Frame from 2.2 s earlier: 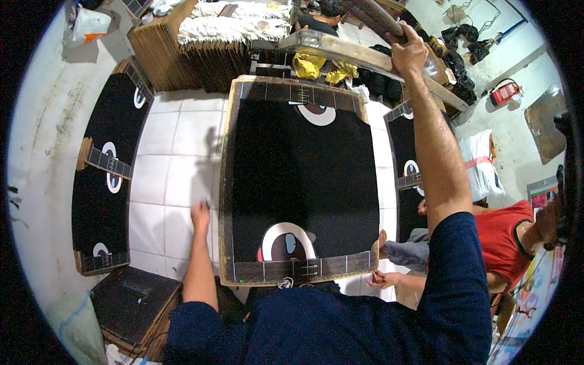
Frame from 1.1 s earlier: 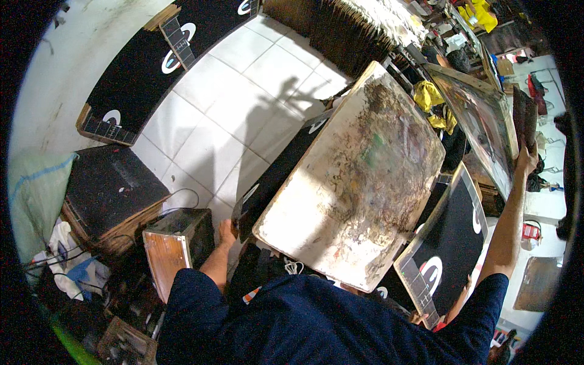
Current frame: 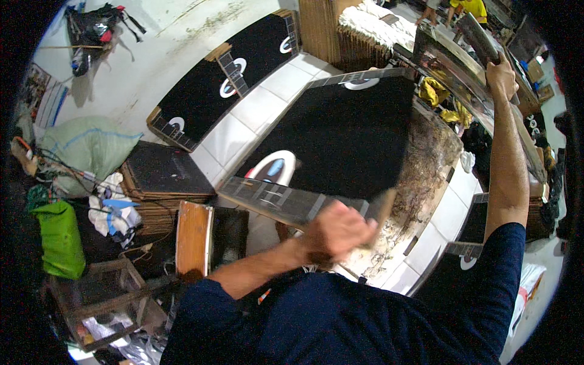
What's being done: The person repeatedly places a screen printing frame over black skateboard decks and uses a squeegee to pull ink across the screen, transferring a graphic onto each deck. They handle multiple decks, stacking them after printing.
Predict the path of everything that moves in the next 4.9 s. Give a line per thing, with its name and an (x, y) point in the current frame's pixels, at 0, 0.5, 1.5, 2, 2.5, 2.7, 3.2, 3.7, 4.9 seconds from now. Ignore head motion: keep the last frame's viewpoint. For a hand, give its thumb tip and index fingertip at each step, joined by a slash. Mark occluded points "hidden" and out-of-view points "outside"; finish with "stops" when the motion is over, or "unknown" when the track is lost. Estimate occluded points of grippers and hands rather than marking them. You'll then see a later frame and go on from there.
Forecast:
squeegee: (479, 38) (478, 44) hidden hidden hidden hidden hidden (428, 140) (426, 119)
screen printing frame: (470, 91) (470, 96) (481, 108) (481, 100) (481, 101) (481, 100) (481, 97) (435, 137) (417, 147)
board with black eye-print fabric: (328, 151) (336, 152) (366, 187) (362, 181) (366, 174) (366, 174) (369, 173) (374, 152) (374, 152)
left hand: (357, 240)/(367, 225) (318, 198)/(316, 188) (274, 166)/(272, 176) (278, 179)/(268, 171) (285, 169)/(273, 160) (285, 169)/(273, 160) (285, 173)/(274, 158) (357, 106)/(369, 121) (355, 173)/(350, 136)
right hand: (489, 60)/(496, 51) (489, 70)/(497, 57) (497, 66)/(506, 59) (498, 55)/(505, 49) (504, 46)/(510, 40) (505, 43)/(509, 39) (505, 57)/(511, 51) (433, 151)/(435, 139) (431, 125)/(432, 114)

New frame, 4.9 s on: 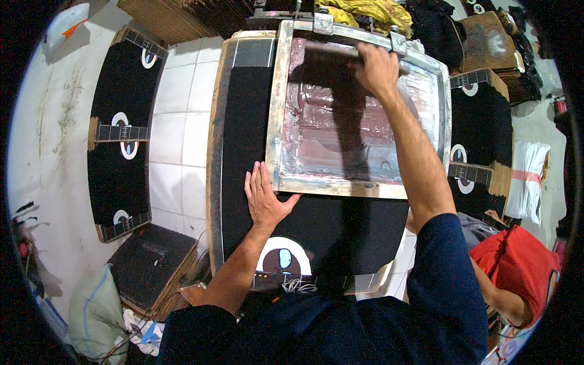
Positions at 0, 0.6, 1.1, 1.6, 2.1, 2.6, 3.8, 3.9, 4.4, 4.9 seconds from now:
squeegee: (351, 62) (353, 112) (358, 86) (349, 50) (357, 122) (435, 49) hidden hidden hidden hidden
screen printing frame: (359, 114) (361, 116) (356, 116) (353, 113) (358, 117) (399, 118) (412, 6) (408, 2) (395, 4) (424, 4)
board with black eye-print fabric: hidden hidden hidden hidden hidden hidden (241, 191) (235, 192) (165, 251) (251, 275)
left hand: (297, 193)/(262, 163) (298, 184)/(261, 155) (298, 187)/(264, 164) (295, 188)/(264, 166) (300, 185)/(266, 163) (309, 149)/(235, 83) (226, 244)/(227, 241) (220, 239)/(218, 236) (147, 253)/(142, 254) (339, 310)/(341, 306)
right hand: (363, 67)/(358, 51) (361, 118)/(359, 109) (363, 93)/(364, 76) (358, 59)/(356, 40) (368, 129)/(364, 116) (454, 93)/(469, 76) unknown

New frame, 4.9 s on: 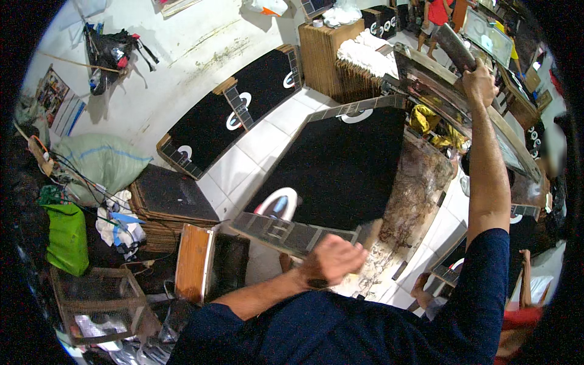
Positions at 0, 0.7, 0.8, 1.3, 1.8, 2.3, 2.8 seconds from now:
squeegee: (458, 49) (464, 60) (470, 65) hidden hidden hidden hidden
screen printing frame: (461, 105) (459, 106) (456, 108) (458, 114) (464, 118) (463, 120) hidden
board with black eye-print fabric: (328, 178) (333, 185) (338, 187) (366, 215) (353, 212) stops
left hand: (354, 265)/(361, 254) (244, 188)/(241, 194) (238, 188)/(239, 196) (270, 198)/(268, 210) (269, 211)/(257, 205) (273, 205)/(261, 197) (269, 205)/(261, 198)
right hand: (467, 69)/(474, 59) (473, 76)/(483, 67) (475, 77)/(483, 65) (474, 76)/(483, 69) (474, 69)/(485, 65) (484, 61)/(489, 55) (482, 57)/(488, 48)

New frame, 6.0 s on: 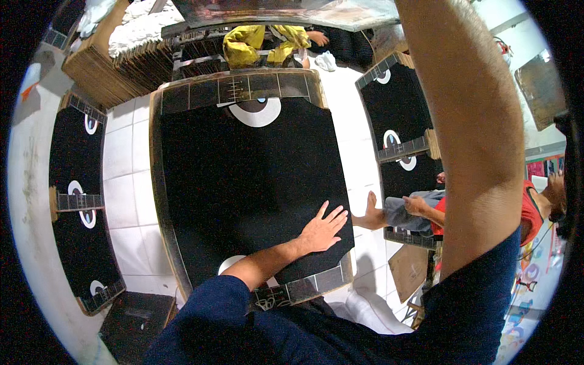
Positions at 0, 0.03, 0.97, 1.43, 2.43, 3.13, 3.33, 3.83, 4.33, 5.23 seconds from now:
squeegee: hidden hidden (261, 95) (255, 94) (252, 123) (248, 99) (246, 76) (242, 95) (250, 50) (250, 50)
screen printing frame: hidden hidden (273, 125) (272, 123) (268, 126) (263, 123) (262, 124) (260, 123) (264, 120) (317, 58)
board with black eye-print fabric: (251, 187) (251, 187) (242, 208) stops
left hand: (340, 240)/(346, 219) (340, 240)/(346, 219) (230, 207)/(199, 201) (241, 211)/(200, 193) (237, 206)/(199, 187) (237, 209)/(204, 194) (237, 209)/(204, 195) (237, 208)/(205, 195) (238, 205)/(205, 192) (151, 238)/(143, 225)

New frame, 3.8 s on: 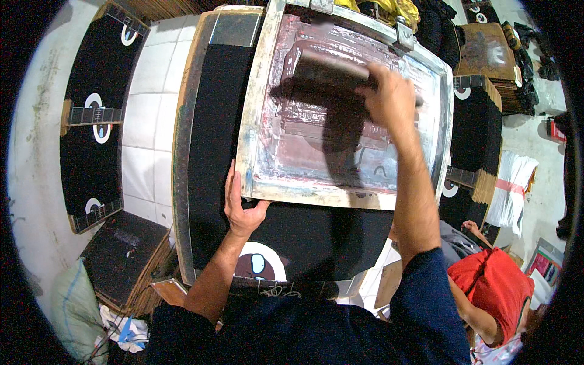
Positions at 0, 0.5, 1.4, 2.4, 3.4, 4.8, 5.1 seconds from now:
squeegee: (354, 77) (392, 13) stops
screen printing frame: (345, 109) (354, 111) (456, 74) (447, 121) (377, 131) (349, 90) (349, 90)
left hand: (272, 193)/(238, 170) (273, 188)/(239, 167) (157, 197)/(150, 182) (178, 123)/(218, 86) (211, 162)/(225, 166) (193, 173)/(196, 161) (124, 164)/(122, 163)
right hand: (362, 88)/(365, 70) (360, 65)/(372, 49) (491, 21)/(482, 46) (417, 95)/(422, 86) (362, 198)/(357, 200) (340, 232)/(362, 241) (290, 222)/(305, 226)

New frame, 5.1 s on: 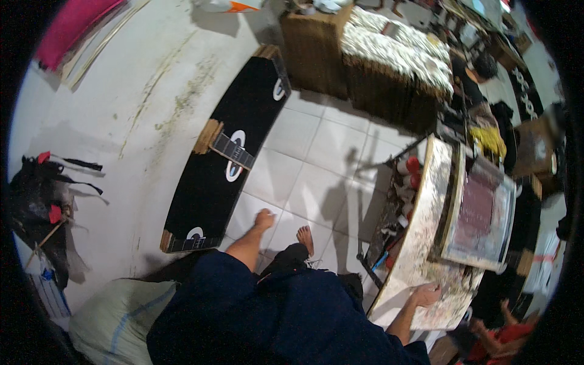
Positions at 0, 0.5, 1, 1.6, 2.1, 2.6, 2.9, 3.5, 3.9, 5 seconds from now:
stack of boards with black fabric: (251, 105) (251, 105) (251, 105) (255, 102) (259, 115) (275, 113) (277, 117) (282, 125) (288, 124) (306, 131)
left hand: (278, 216)/(272, 213) (252, 216)/(254, 217) (257, 196)/(255, 201) (208, 151)/(200, 160) (213, 150)/(202, 158) unknown
right hand: (435, 279)/(440, 282) (360, 143)/(368, 137) (307, 88)/(299, 75) (284, 58)/(268, 50) (293, 58)/(282, 57) (314, 55)/(309, 56) (312, 61)/(314, 62) (312, 60)/(318, 67) (318, 62)/(320, 71) (349, 68)/(351, 74)

